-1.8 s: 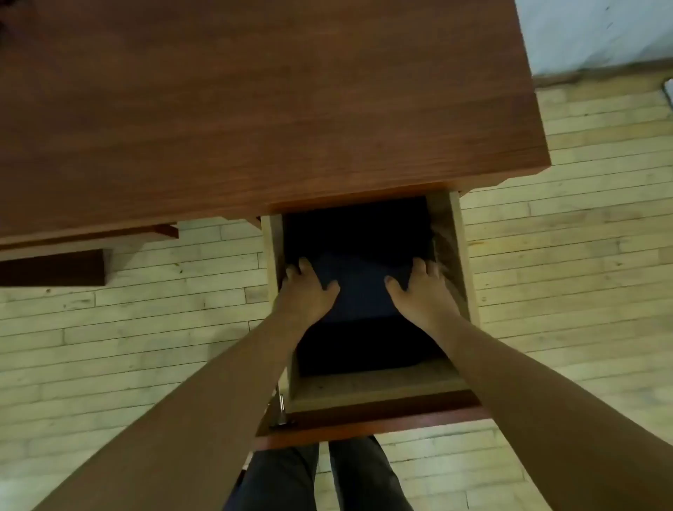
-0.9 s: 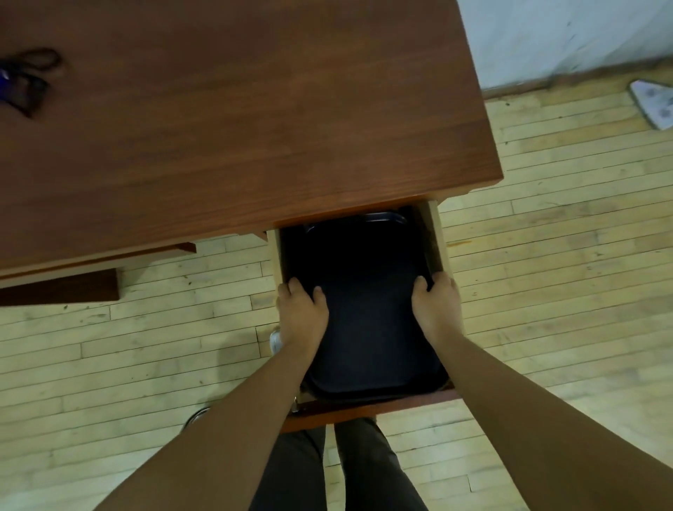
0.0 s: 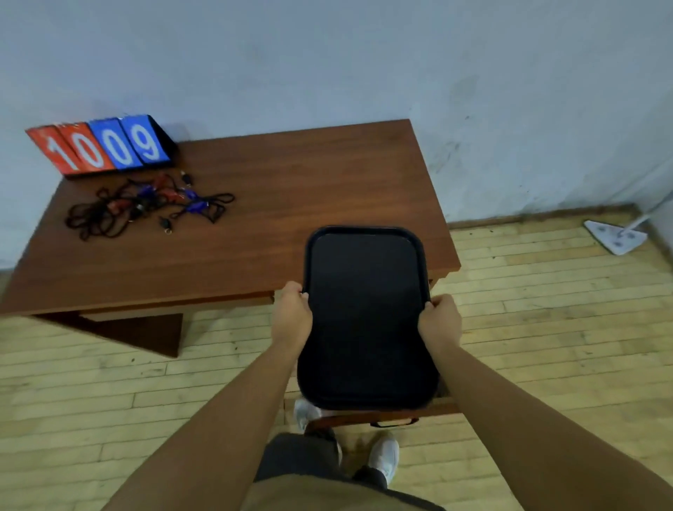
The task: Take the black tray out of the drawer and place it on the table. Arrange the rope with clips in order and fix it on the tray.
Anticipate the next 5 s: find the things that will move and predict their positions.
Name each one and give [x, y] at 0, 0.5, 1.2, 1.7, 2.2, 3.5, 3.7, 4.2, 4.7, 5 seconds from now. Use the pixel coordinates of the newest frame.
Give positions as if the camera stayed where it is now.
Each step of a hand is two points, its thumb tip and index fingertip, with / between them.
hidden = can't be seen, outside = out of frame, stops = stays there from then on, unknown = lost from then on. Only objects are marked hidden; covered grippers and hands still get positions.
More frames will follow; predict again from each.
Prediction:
black plastic tray: [367, 316] [269, 280] [243, 263] [244, 258] [250, 260] [239, 249] stops
black whistle: [166, 224] [166, 224] [166, 224] [166, 224] [166, 224] [166, 224] [166, 224] [166, 224] [168, 227] [157, 214]
left hand: [300, 293]/[302, 295] [204, 264]/[205, 263] [198, 261]/[196, 262] [210, 218]/[199, 210] [204, 227]/[196, 222] [181, 250]/[173, 258] [171, 237]/[164, 247] [154, 217]/[152, 212] [169, 226]/[170, 221] [157, 211]/[158, 212]
right hand: [433, 305]/[430, 304] [325, 259]/[329, 258] [279, 241]/[290, 242] [288, 275]/[305, 280] [291, 267]/[311, 277] [275, 219]/[295, 218] [260, 211]/[278, 205] [200, 203]/[207, 197] [195, 207]/[198, 204] [191, 197]/[196, 194]

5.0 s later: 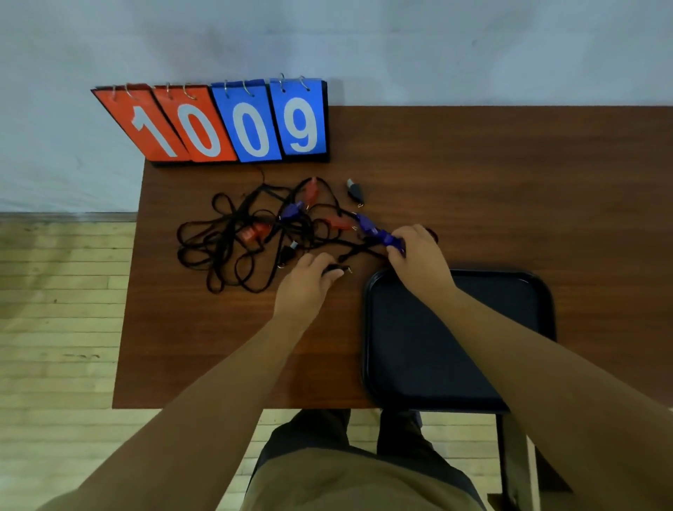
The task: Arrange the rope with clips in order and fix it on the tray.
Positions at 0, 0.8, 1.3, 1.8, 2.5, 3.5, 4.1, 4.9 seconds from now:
black whistle: [333, 270] [396, 296] [398, 295] [400, 291] [404, 290] hidden [408, 286] [408, 286]
blue whistle: [393, 242] [445, 299] [432, 290] [430, 290] [417, 287] hidden [419, 284] [419, 284]
black whistle: [287, 253] [287, 253] [287, 253] [287, 253] [287, 253] [294, 246] [287, 241] [385, 289]
blue whistle: [367, 225] [367, 225] [367, 225] [367, 225] [367, 225] [363, 222] [384, 212] [478, 298]
left hand: [338, 268]/[330, 262] [396, 294]/[392, 277] [409, 294]/[394, 273] [393, 293]/[401, 277] [397, 298]/[400, 281] [303, 253]/[291, 236] [296, 240]/[290, 226] [389, 293]/[389, 285]
right hand: [391, 248]/[393, 237] [446, 305]/[448, 297] [429, 296]/[438, 284] [429, 296]/[425, 281] [418, 294]/[416, 280] [357, 227]/[366, 209] [380, 214]/[381, 204] [480, 302]/[477, 284]

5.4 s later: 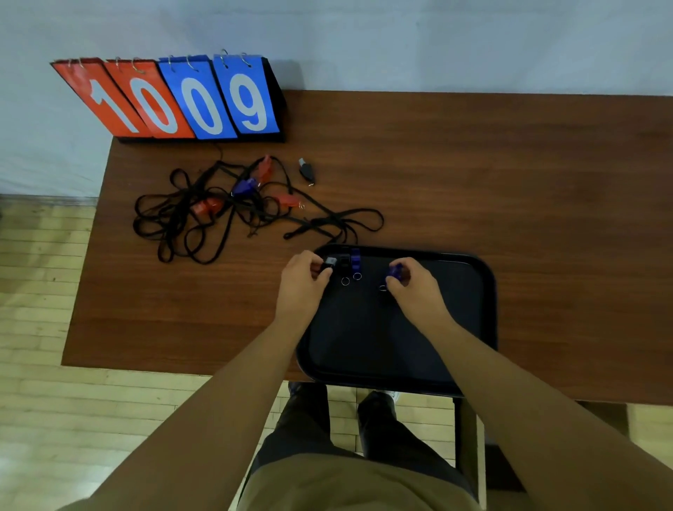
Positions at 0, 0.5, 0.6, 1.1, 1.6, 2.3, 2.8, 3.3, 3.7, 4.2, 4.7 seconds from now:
black whistle: [325, 266] [331, 260] [333, 260] [344, 259] [348, 260] hidden hidden hidden [353, 261] stops
blue whistle: [395, 274] [378, 265] [378, 265] [379, 265] [380, 262] hidden hidden hidden [384, 264] stops
red whistle: [207, 208] [207, 208] [207, 208] [207, 208] [207, 208] [212, 205] [216, 207] [215, 203] [276, 228] [328, 252] [321, 255]
red whistle: [288, 200] [288, 200] [288, 200] [288, 200] [288, 200] [289, 201] [292, 203] [305, 199] [368, 236] [423, 269] [408, 268]
left hand: [327, 269]/[323, 264] [331, 265]/[330, 256] [327, 268]/[329, 254] [338, 266]/[342, 254] [337, 260]/[337, 248] [206, 210]/[204, 199] [209, 208]/[207, 198] [219, 203]/[212, 192] [291, 234]/[284, 229] [322, 251]/[331, 253] [326, 263]/[327, 250]
right hand: [390, 278]/[391, 266] [373, 269]/[390, 257] [378, 273]/[386, 254] [379, 271]/[379, 257] [382, 267]/[388, 250] [287, 207]/[295, 191] [289, 207]/[296, 197] [295, 203]/[301, 196] [362, 238]/[365, 233] [422, 262]/[421, 261] [408, 275]/[407, 269]

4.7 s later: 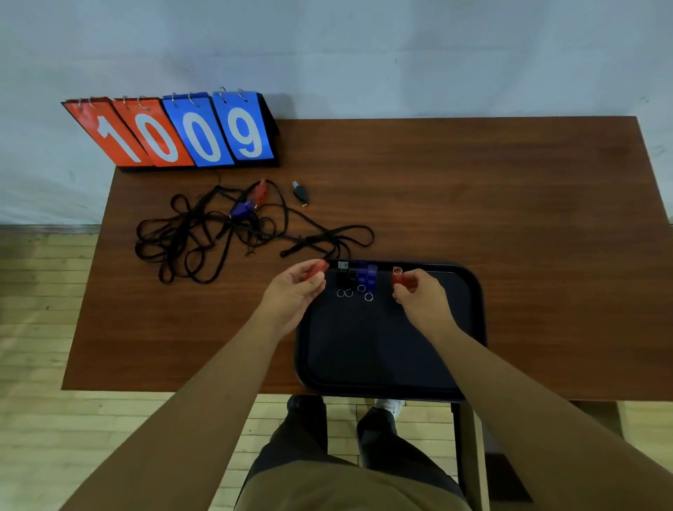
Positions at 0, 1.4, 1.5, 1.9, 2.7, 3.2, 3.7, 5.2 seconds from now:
red whistle: [317, 270] [331, 274] [330, 275] [332, 275] [346, 279] stops
left hand: [321, 277]/[322, 264] [326, 270]/[323, 269] [324, 270]/[323, 268] [330, 278]/[327, 266] [342, 282]/[342, 273] [351, 296]/[339, 267] [349, 288]/[342, 264] [240, 211]/[235, 198]
right hand: [399, 285]/[398, 280] [392, 290]/[401, 276] [393, 290]/[400, 279] [391, 282]/[390, 274] [395, 283]/[397, 275] [398, 287]/[397, 275] [399, 286]/[398, 274] [299, 192]/[308, 189]

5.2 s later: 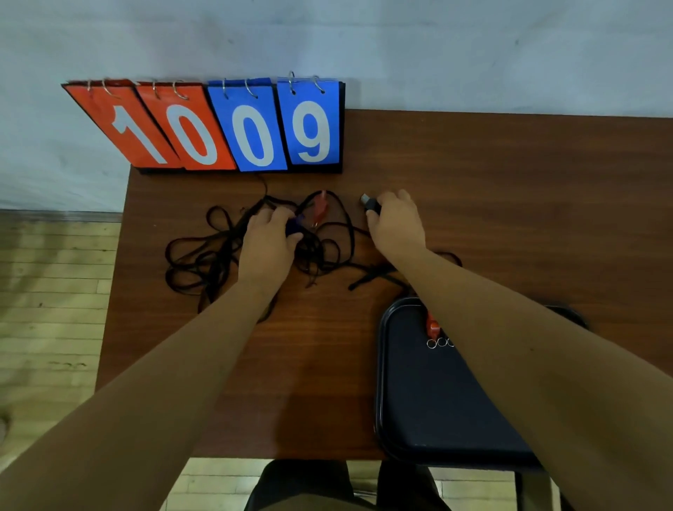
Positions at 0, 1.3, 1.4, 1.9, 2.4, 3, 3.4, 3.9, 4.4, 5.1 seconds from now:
blue whistle: [293, 227] [416, 330] [414, 330] [407, 320] [414, 325] [415, 321] [422, 328] [427, 320] [433, 318] [437, 319]
black whistle: [371, 204] [538, 334] [528, 331] [515, 327] [506, 320] [506, 320] [506, 322] [507, 321] [511, 318] [517, 319]
left hand: [298, 232]/[291, 215] [428, 337]/[414, 325] [427, 337]/[408, 327] [406, 325]/[408, 310] [412, 324]/[414, 311] [420, 324]/[416, 306] [424, 338]/[413, 331] [423, 328]/[416, 306] [428, 328]/[421, 307] [441, 332]/[427, 305]
right hand: [371, 208]/[379, 203] [540, 341]/[541, 333] [527, 337]/[532, 333] [516, 330]/[521, 321] [511, 322]/[515, 311] [510, 324]/[514, 313] [515, 325]/[517, 316] [512, 325]/[513, 315] [516, 325]/[519, 313] [519, 327]/[523, 313]

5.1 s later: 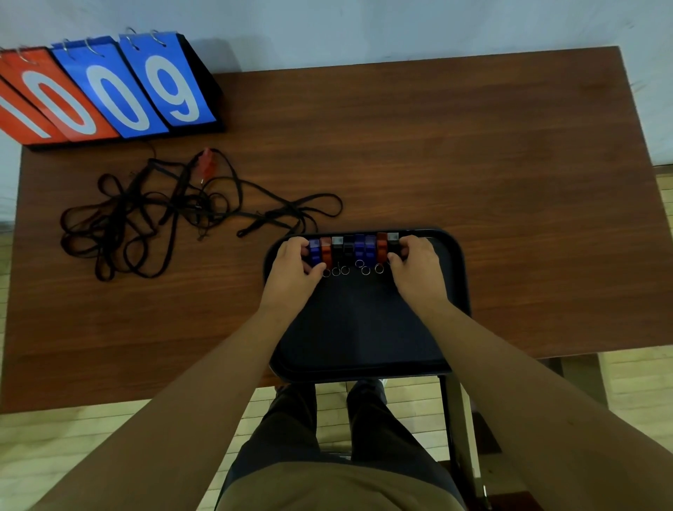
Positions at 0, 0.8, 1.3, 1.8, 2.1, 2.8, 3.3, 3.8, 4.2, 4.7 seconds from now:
red whistle: [206, 164] [206, 164] [206, 164] [204, 166] [209, 181] [281, 187] [342, 257] [414, 256] [408, 250] [405, 246]
left hand: [322, 264]/[309, 242] [316, 268]/[308, 242] [240, 227]/[236, 212] [185, 230]/[175, 201] [184, 233]/[175, 206] [203, 209]/[203, 199] [320, 261]/[333, 274] [324, 276]/[320, 271] [366, 263]/[369, 228] [368, 264]/[378, 229]
right hand: [393, 252]/[400, 241] [396, 250]/[402, 240] [336, 199]/[344, 190] [208, 170]/[195, 148] [219, 184]/[207, 168] [272, 198]/[279, 182] [350, 275]/[345, 255] [413, 257]/[414, 256] [404, 251]/[412, 246] [403, 251]/[412, 241]

